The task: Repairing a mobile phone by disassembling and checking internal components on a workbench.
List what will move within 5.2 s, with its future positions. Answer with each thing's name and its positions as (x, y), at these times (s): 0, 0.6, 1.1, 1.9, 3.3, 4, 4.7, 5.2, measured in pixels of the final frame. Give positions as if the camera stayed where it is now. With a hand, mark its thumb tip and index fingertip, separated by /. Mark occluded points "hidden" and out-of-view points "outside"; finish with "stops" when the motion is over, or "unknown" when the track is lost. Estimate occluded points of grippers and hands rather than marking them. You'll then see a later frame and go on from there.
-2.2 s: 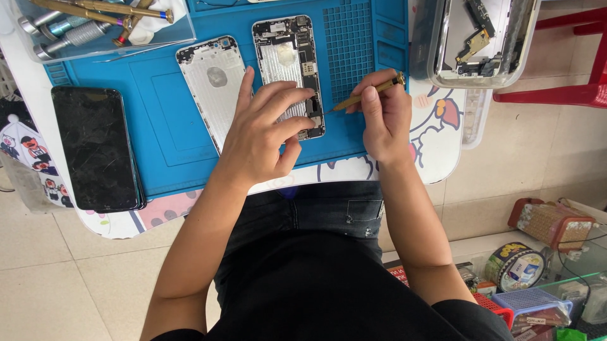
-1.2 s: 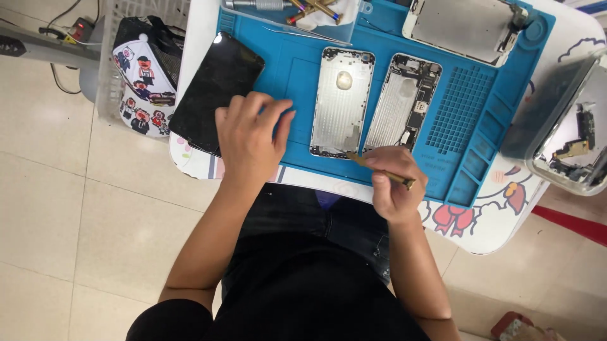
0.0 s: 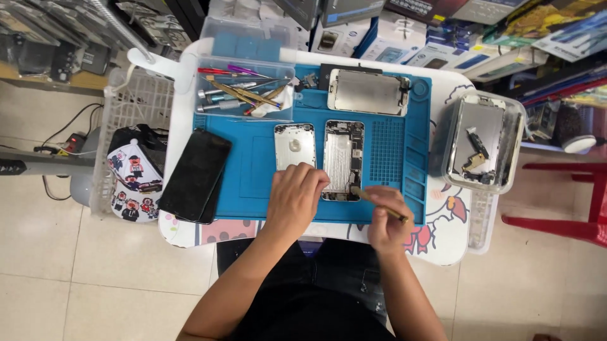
gold precision screwdriver: (381, 205) (412, 200) (413, 199) (406, 199) (389, 214) (388, 212) (381, 211) (381, 211)
open phone chassis with logic board: (342, 160) (344, 164) (347, 161) (347, 160) (345, 175) stops
empty silver phone back housing: (295, 156) (295, 156) (295, 156) (295, 156) (298, 161) (296, 172) stops
left hand: (325, 184)/(323, 180) (350, 195)/(349, 192) (350, 198)/(351, 192) (347, 206)/(355, 192) (326, 209)/(319, 189) (358, 229)/(355, 187) (356, 223)/(353, 187) (355, 223)/(353, 186)
right hand: (376, 206)/(373, 197) (415, 201)/(409, 193) (413, 199)/(409, 192) (407, 198)/(403, 194) (384, 211)/(384, 211) (378, 205)/(381, 208) (372, 206)/(377, 209) (371, 206)/(378, 209)

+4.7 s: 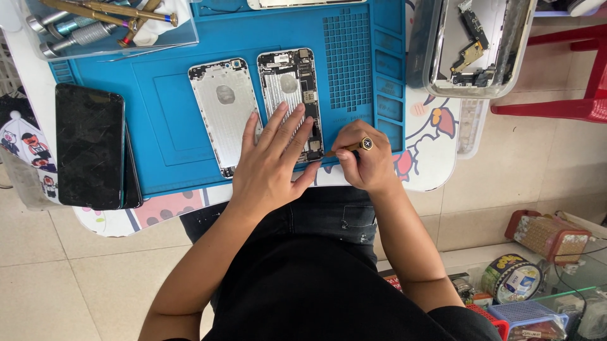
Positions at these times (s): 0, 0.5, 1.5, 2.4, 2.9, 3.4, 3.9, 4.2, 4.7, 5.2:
gold precision screwdriver: (345, 149) (346, 149) (321, 156) (321, 153) (321, 151) (360, 150) (355, 147) (357, 141) (360, 136) (351, 136)
left hand: (320, 167)/(309, 122) (319, 166)/(308, 121) (317, 165)/(307, 120) (317, 168)/(307, 122) (317, 167)/(307, 123) (318, 166)/(308, 121) (318, 167)/(308, 122) (314, 169)/(313, 145) (313, 169)/(312, 153) (313, 170)/(306, 136)
right hand: (333, 145)/(341, 147) (331, 146)/(341, 146) (318, 162)/(331, 158) (321, 163)/(329, 130) (328, 170)/(318, 143) (341, 159)/(346, 131) (339, 157)/(343, 129) (343, 148)/(350, 128) (348, 139)/(356, 121) (347, 146)/(354, 126)

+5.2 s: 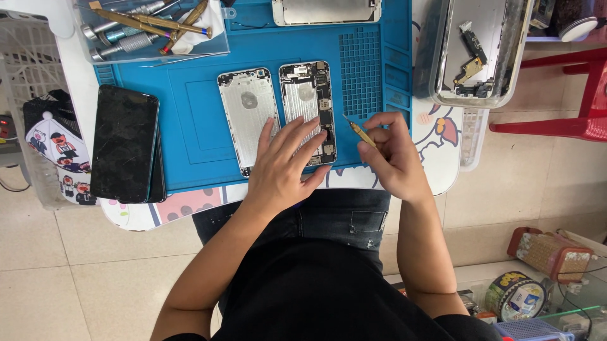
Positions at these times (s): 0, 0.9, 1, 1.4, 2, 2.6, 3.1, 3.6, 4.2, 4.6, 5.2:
gold precision screwdriver: (365, 137) (355, 148) (352, 147) (353, 148) (352, 148) (353, 146) (335, 163) hidden hidden hidden (365, 154)
left hand: (327, 170)/(322, 137) (327, 169)/(322, 133) (327, 168)/(321, 129) (327, 167)/(319, 124) (326, 166)/(321, 125) (327, 167)/(321, 129) (326, 165)/(321, 128) stops
right hand: (361, 146)/(367, 128) (351, 143)/(344, 151) (349, 144)/(344, 152) (349, 144)/(344, 151) (347, 145)/(341, 152) (346, 143)/(341, 149) (341, 168)/(334, 158) (326, 161)/(320, 141) (320, 168)/(323, 140) (333, 169)/(311, 142) (352, 157)/(354, 150)

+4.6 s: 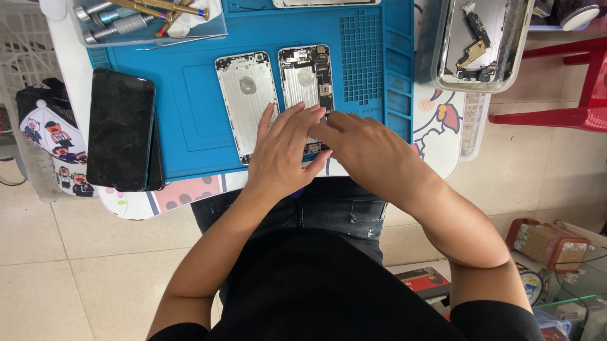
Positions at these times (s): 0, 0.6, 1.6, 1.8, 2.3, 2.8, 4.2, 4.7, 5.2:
gold precision screwdriver: hidden (367, 138) (362, 123) (371, 108) (343, 133) (348, 126) (376, 94) (366, 83) (369, 84)
small black speaker module: (327, 133) (327, 133) (327, 133) (327, 133) (327, 133) (328, 136) (354, 108) stops
left hand: (328, 153)/(321, 110) (327, 151)/(320, 109) (326, 152)/(320, 109) (327, 153)/(320, 109) (326, 154)/(317, 110) (326, 153)/(317, 106) (327, 153)/(317, 114) (324, 150)/(317, 118) (307, 149)/(305, 122)
right hand: (334, 154)/(313, 126) (354, 143)/(356, 136) (373, 126)/(372, 113) (367, 121)/(364, 100) (342, 133)/(331, 110) (343, 129)/(338, 115) (369, 100)/(373, 89) (363, 90)/(370, 82) (304, 137)/(297, 106)

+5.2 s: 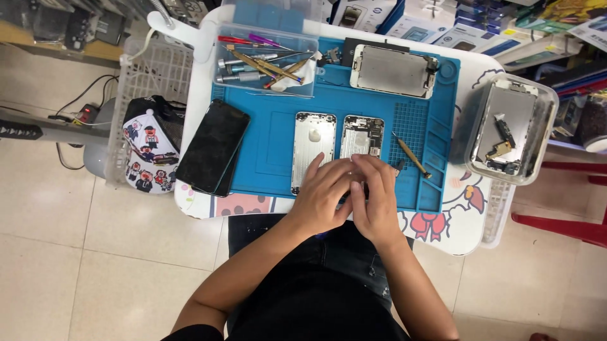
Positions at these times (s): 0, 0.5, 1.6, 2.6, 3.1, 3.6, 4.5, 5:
metal tweezers: hidden hidden (399, 222) (387, 195) (394, 193) (390, 185) stops
left hand: (353, 194)/(358, 173) (306, 59)/(306, 40) (395, 214)/(409, 210) (365, 199)/(364, 167) (366, 198)/(366, 174) stops
right hand: (355, 184)/(357, 158) (337, 198)/(341, 171) (412, 191)/(376, 166) (389, 203)/(391, 188) (392, 193)/(395, 189) (392, 188)/(396, 195) (391, 189)/(396, 191) (390, 188)/(395, 188)

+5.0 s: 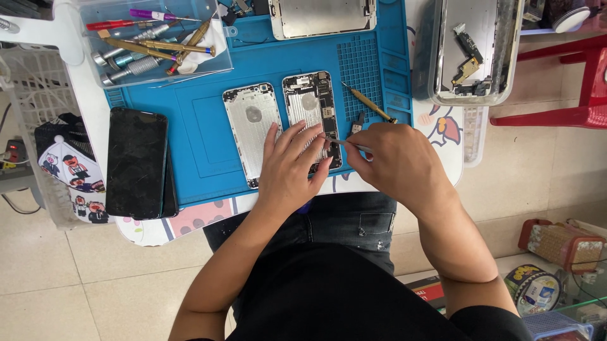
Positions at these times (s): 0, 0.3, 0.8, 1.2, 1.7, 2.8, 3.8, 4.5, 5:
metal tweezers: (349, 144) (354, 144) (360, 140) (352, 144) (388, 141) (378, 142) (303, 191) (203, 151) (192, 149)
left hand: (329, 161)/(323, 139) (329, 161)/(323, 139) (328, 160)/(322, 138) (328, 160)/(323, 136) (327, 158)/(322, 139) (304, 160)/(310, 151) (308, 191)/(314, 186) (216, 163)/(196, 143) (290, 174)/(288, 155)
right hand: (346, 146)/(353, 144) (352, 146)/(354, 141) (357, 146)/(355, 137) (358, 152)/(352, 141) (387, 150)/(379, 135) (386, 155)/(395, 141) (328, 204)/(325, 194) (389, 129)/(388, 120) (375, 121)/(378, 118)

